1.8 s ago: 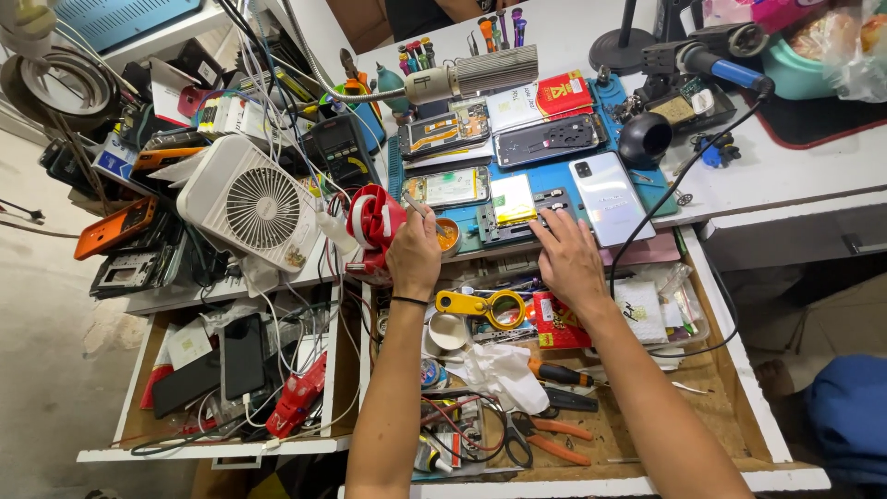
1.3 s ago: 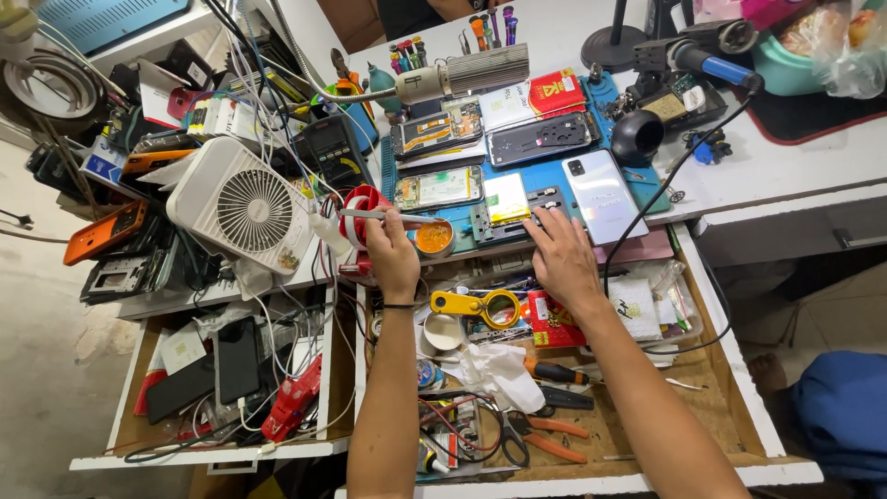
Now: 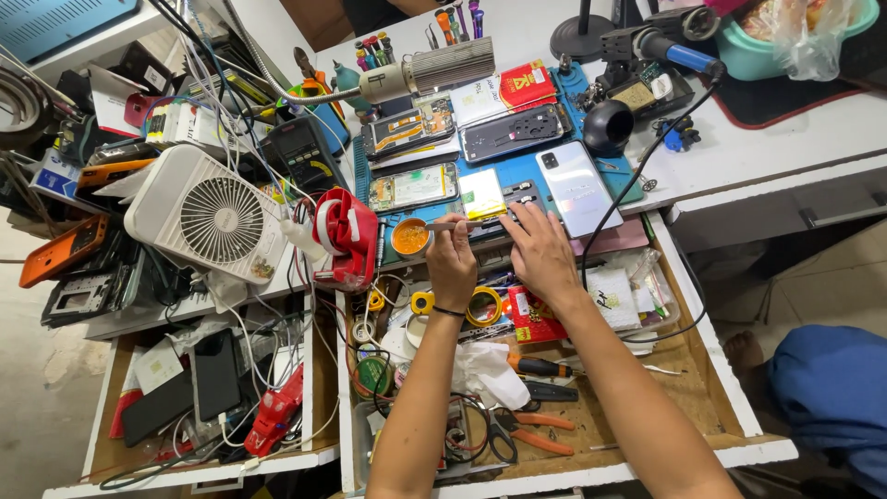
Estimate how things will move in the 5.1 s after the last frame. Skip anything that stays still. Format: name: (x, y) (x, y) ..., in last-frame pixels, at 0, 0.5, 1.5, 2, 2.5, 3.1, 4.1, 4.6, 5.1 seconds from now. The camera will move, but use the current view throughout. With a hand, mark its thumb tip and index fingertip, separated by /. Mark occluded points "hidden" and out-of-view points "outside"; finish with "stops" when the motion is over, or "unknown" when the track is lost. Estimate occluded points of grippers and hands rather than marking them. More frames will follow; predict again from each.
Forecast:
metal tweezers: (462, 225) (462, 223) (464, 222) (469, 224) (463, 222) (378, 227) (367, 222) (389, 225) (456, 224)
left hand: (462, 224)/(465, 218) (462, 223)/(466, 218) (467, 221)/(468, 216) (471, 222)/(472, 218) (464, 222)/(466, 217) (383, 227)/(388, 229) (369, 221)/(374, 220) (392, 221)/(400, 219) (460, 223)/(464, 218)

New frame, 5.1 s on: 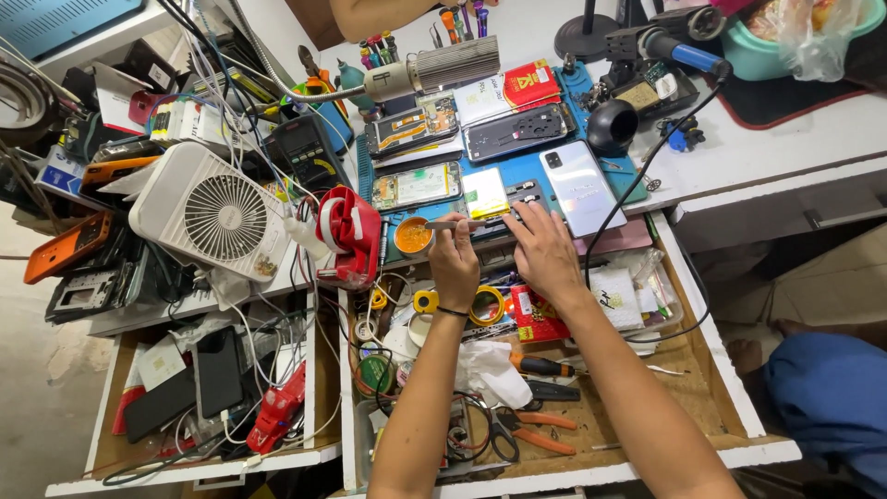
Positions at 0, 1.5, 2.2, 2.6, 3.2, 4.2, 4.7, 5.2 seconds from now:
metal tweezers: (459, 223) (464, 222) (466, 221) (464, 220) (464, 221) (384, 217) (391, 214) (369, 220)
left hand: (463, 222)/(467, 217) (466, 220)/(469, 217) (469, 219)/(470, 215) (465, 219)/(468, 215) (465, 219)/(466, 214) (390, 216)/(396, 216) (397, 217)/(400, 219) (370, 218)/(374, 218)

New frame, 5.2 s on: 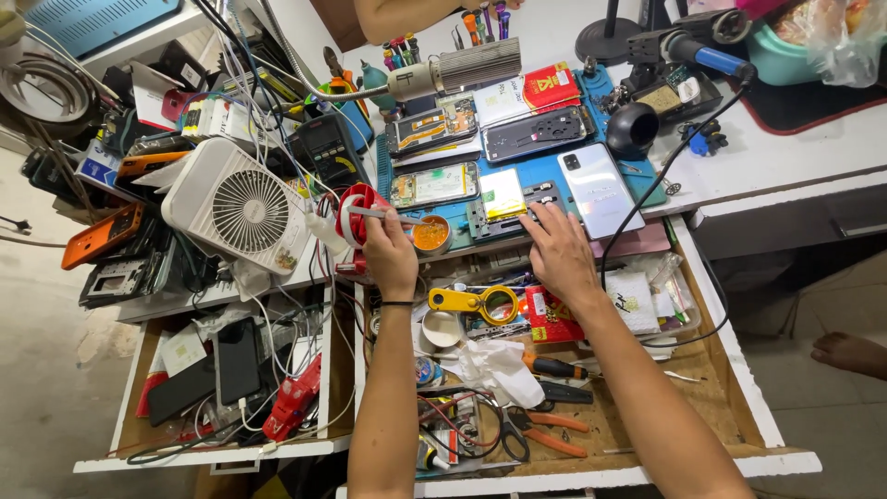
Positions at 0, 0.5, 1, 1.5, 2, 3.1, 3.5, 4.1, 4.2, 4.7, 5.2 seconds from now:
metal tweezers: (388, 216) (413, 211) (389, 220) (394, 213) (394, 216) (468, 220) (474, 219) (476, 216) (476, 215) (476, 215) (483, 215)
left hand: (389, 214)/(393, 215) (412, 208)/(422, 206) (392, 218)/(396, 216) (401, 214)/(403, 215) (398, 216)/(399, 218) (468, 218)/(470, 216) (476, 215)/(481, 214) (478, 213)/(482, 211) (478, 213)/(482, 211) (478, 213)/(483, 211) (489, 215)/(488, 210)

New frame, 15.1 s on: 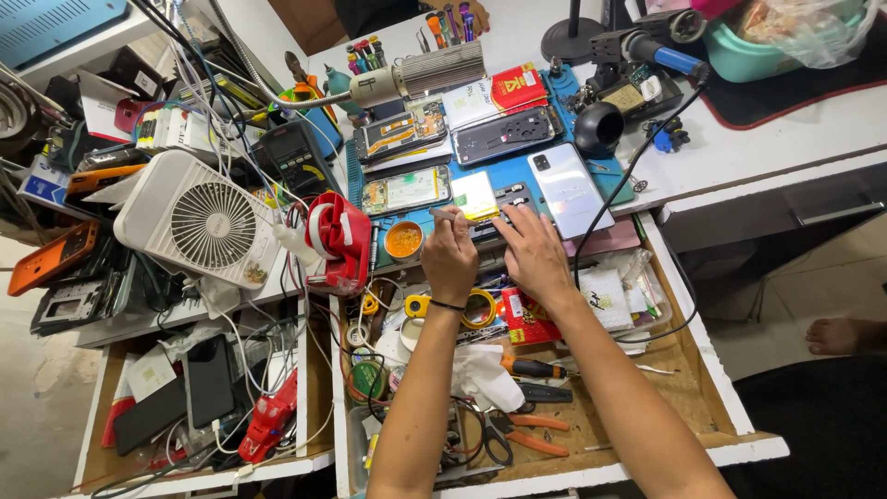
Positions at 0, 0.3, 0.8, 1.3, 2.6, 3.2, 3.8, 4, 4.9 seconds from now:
metal tweezers: (457, 218) (458, 217) (455, 217) (456, 217) (458, 217) (459, 216) (410, 244) (406, 278) (453, 323)
left hand: (460, 218)/(460, 214) (462, 217)/(464, 213) (458, 217)/(459, 213) (458, 217)/(458, 212) (458, 218)/(458, 213) (460, 215)/(461, 212) (402, 239)/(414, 237) (397, 274)/(409, 272) (461, 357)/(445, 341)
right hand: (512, 247)/(493, 222) (511, 247)/(492, 221) (510, 247)/(492, 221) (511, 248)/(493, 221) (511, 248)/(492, 221) (510, 248)/(491, 220) (508, 249)/(487, 221) (513, 243)/(492, 210) (444, 325)/(441, 333)

